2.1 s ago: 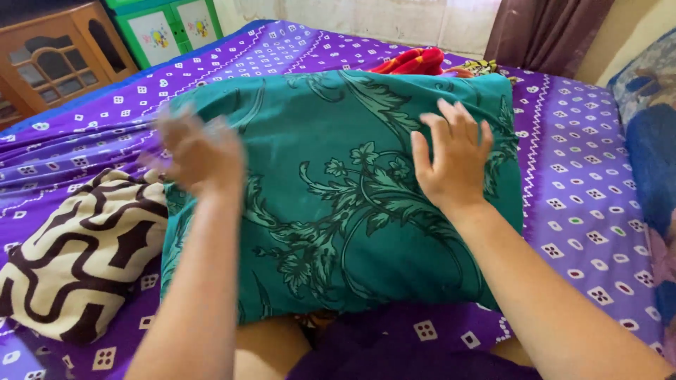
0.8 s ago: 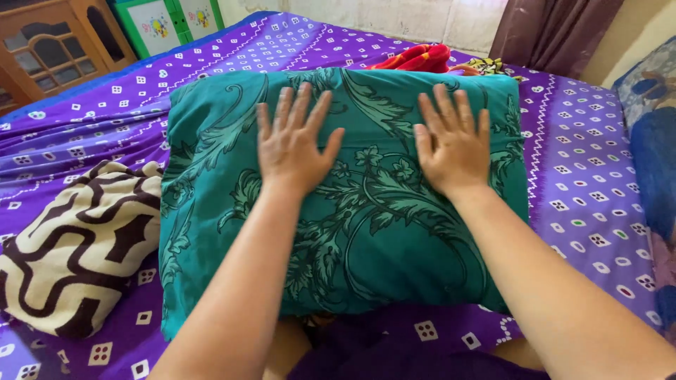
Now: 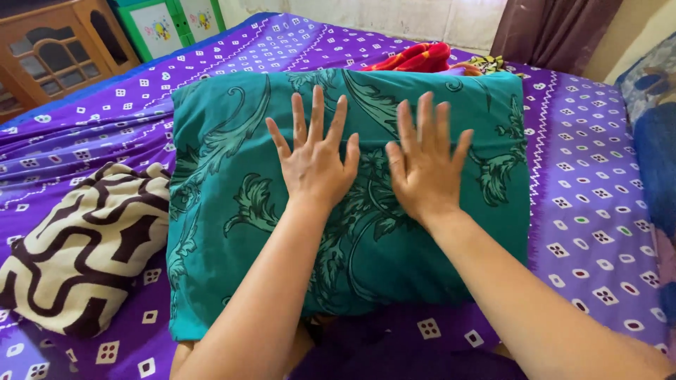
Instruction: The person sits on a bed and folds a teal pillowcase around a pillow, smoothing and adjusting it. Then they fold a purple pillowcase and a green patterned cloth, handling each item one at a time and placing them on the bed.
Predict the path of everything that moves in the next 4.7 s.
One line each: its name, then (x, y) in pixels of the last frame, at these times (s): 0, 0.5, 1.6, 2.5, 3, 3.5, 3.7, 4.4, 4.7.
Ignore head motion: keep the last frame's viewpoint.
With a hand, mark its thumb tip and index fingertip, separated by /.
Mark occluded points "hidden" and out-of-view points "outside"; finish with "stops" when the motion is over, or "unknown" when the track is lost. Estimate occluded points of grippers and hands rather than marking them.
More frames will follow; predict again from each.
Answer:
teal floral pillow: (349, 195) (346, 192) (353, 182) (337, 171) (339, 175) (349, 178) (352, 182) (345, 198) (403, 164)
left hand: (354, 136)/(344, 98) (277, 132)/(251, 105) (177, 128)/(177, 148) (365, 122)/(358, 82) (296, 113)/(265, 83) (222, 151)/(204, 164) (215, 134)/(193, 151) (328, 237)/(328, 198) (345, 144)/(357, 110)
right hand: (390, 146)/(401, 104) (448, 136)/(458, 108) (485, 124)/(517, 135) (382, 119)/(383, 86) (432, 111)/(449, 80) (478, 136)/(493, 153) (478, 153)/(487, 174) (383, 109)/(417, 88) (501, 32)/(506, 51)

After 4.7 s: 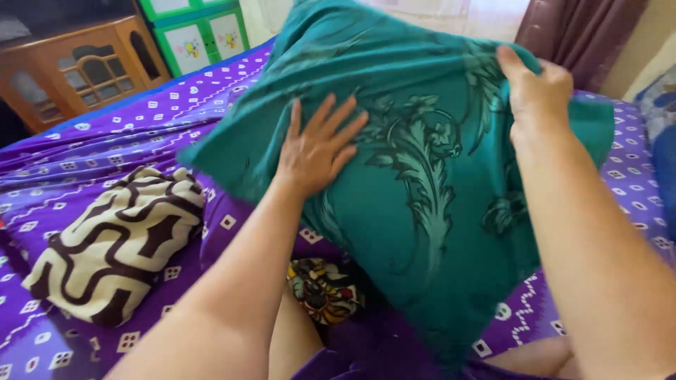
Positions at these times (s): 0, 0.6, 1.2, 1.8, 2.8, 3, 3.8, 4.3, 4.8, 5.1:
teal floral pillow: (407, 164) (412, 191) (622, 197) (617, 227) (597, 212) stops
purple patterned pillow: (238, 222) (238, 222) (238, 222) (238, 222) (362, 162) (348, 166) (377, 181) (364, 193) (379, 192) (458, 168)
left hand: (355, 147)/(367, 116) (311, 159)/(287, 168) (558, 96)/(535, 100) (614, 265)/(598, 235) (338, 211)/(315, 177) (353, 234)/(348, 195) (327, 124)/(348, 103) (312, 174)/(278, 173) (309, 176)/(298, 194) (356, 139)/(349, 147)
right hand: (500, 47)/(506, 64) (484, 144)/(499, 131) outside (638, 272)/(662, 260) (385, 155)/(385, 132) (389, 149)/(386, 129) (452, 133)/(454, 136) (447, 155)/(458, 157) (448, 165)/(461, 170) (558, 135)/(573, 141)

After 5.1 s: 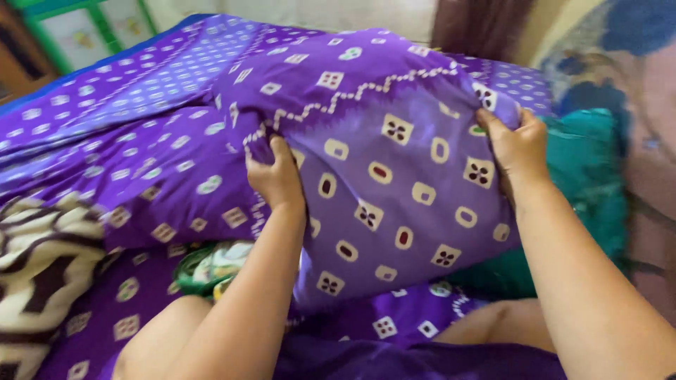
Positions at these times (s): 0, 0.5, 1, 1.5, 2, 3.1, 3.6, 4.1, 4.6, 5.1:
purple patterned pillow: (375, 164) (559, 194) (553, 182) (580, 287) stops
purple patterned pillow: (180, 190) (180, 190) (180, 190) (258, 172) (254, 160) (257, 208) (322, 183) (568, 127) (628, 149) (620, 170)
left hand: (272, 136)/(267, 145) (483, 167)/(440, 156) (446, 164)/(416, 168) (338, 204)/(326, 236) (303, 151)/(292, 163) (181, 222)/(167, 236) (216, 175)/(212, 192) (430, 55)/(410, 73) (501, 76)/(482, 85) (518, 108)/(475, 134)
right hand: (474, 112)/(488, 116) (656, 218)/outside (654, 206)/outside (431, 163)/(436, 135) (401, 187)/(401, 174) (334, 157)/(335, 154) (414, 121)/(412, 121) outside outside outside

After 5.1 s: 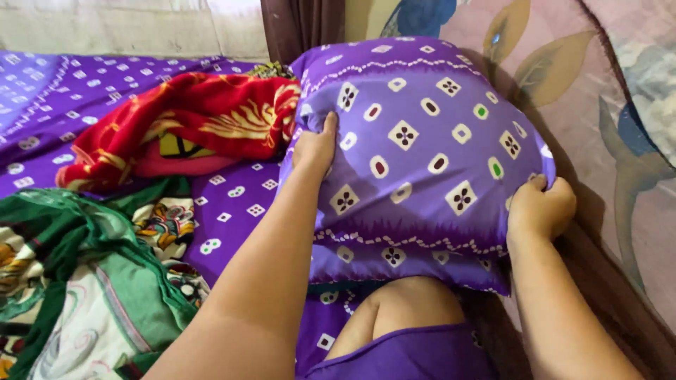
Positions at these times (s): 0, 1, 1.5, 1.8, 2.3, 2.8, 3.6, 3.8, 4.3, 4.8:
purple patterned pillow: (417, 148) (414, 155) (259, 198) stops
green patterned blanket: (95, 280) (95, 280) (95, 280) (85, 304) (68, 290) (119, 287) (109, 280) (79, 294) (92, 281) (108, 280)
left hand: (332, 113)/(312, 141) (421, 121)/(400, 96) (216, 284)/(166, 269) (181, 331)/(130, 300) (138, 257)/(122, 242) (220, 289)/(207, 270) (178, 260)/(177, 248) (214, 268)/(154, 216) (91, 293)/outside (77, 281)/(70, 282)
right hand: (542, 182)/(534, 191) (447, 109)/(464, 96) (278, 175)/(281, 159) (286, 199)/(286, 186) (285, 198)/(285, 188) (212, 261)/(234, 234) (217, 236)/(235, 220) (166, 226)/(179, 204) (162, 311)/(181, 262) (226, 313)/(244, 285)

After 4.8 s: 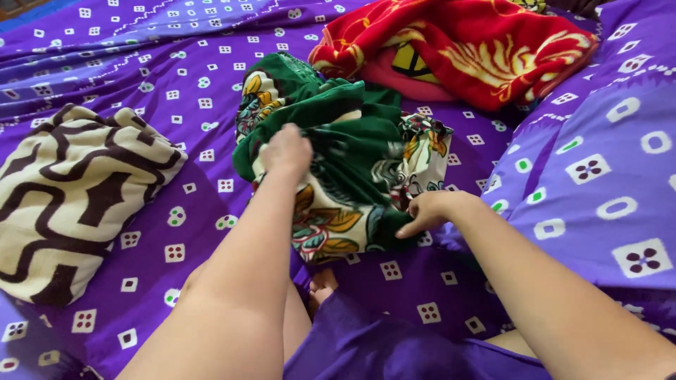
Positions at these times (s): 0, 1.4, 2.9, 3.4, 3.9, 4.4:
green patterned blanket: (340, 158) (324, 161) (318, 151) (318, 142) (334, 132) (329, 141)
left hand: (303, 143)/(297, 141) (358, 172)/(350, 167) (267, 105)/(243, 63) (418, 197)/(392, 176) (323, 156)/(320, 100) (286, 156)/(280, 152)
right hand: (399, 238)/(415, 221) (370, 138)/(357, 122) (449, 124)/(449, 112) (466, 111)/(472, 82) (550, 116)/(550, 87) (554, 104)/(554, 94)

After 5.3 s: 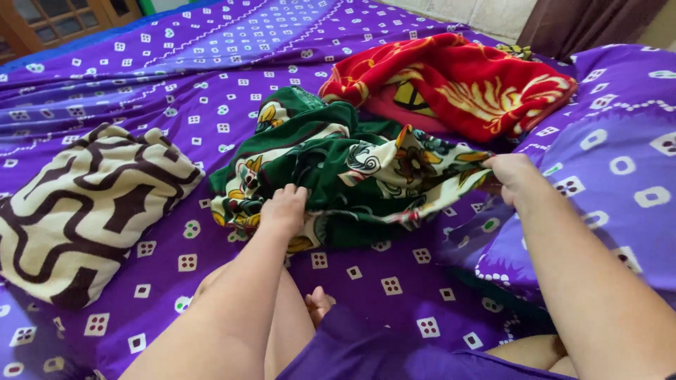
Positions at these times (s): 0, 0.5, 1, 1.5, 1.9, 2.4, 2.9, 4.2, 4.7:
green patterned blanket: (333, 171) (345, 177) (350, 182) (332, 151) (323, 142) (328, 159) (329, 110) (361, 110) (354, 122)
left hand: (301, 217)/(301, 200) (288, 194)/(289, 182) (287, 198)/(293, 180) (284, 144)/(283, 153) (303, 127)/(296, 141) (277, 141)/(291, 132) (292, 63)/(295, 55) (227, 51)/(215, 48) (286, 56)/(282, 60)
right hand: (486, 162)/(491, 161) (514, 159)/(510, 154) (513, 163)/(514, 165) (456, 146)/(456, 149) (425, 148)/(431, 151) (460, 149)/(461, 149) (436, 61)/(434, 79) (557, 60)/(573, 49) (510, 68)/(500, 64)

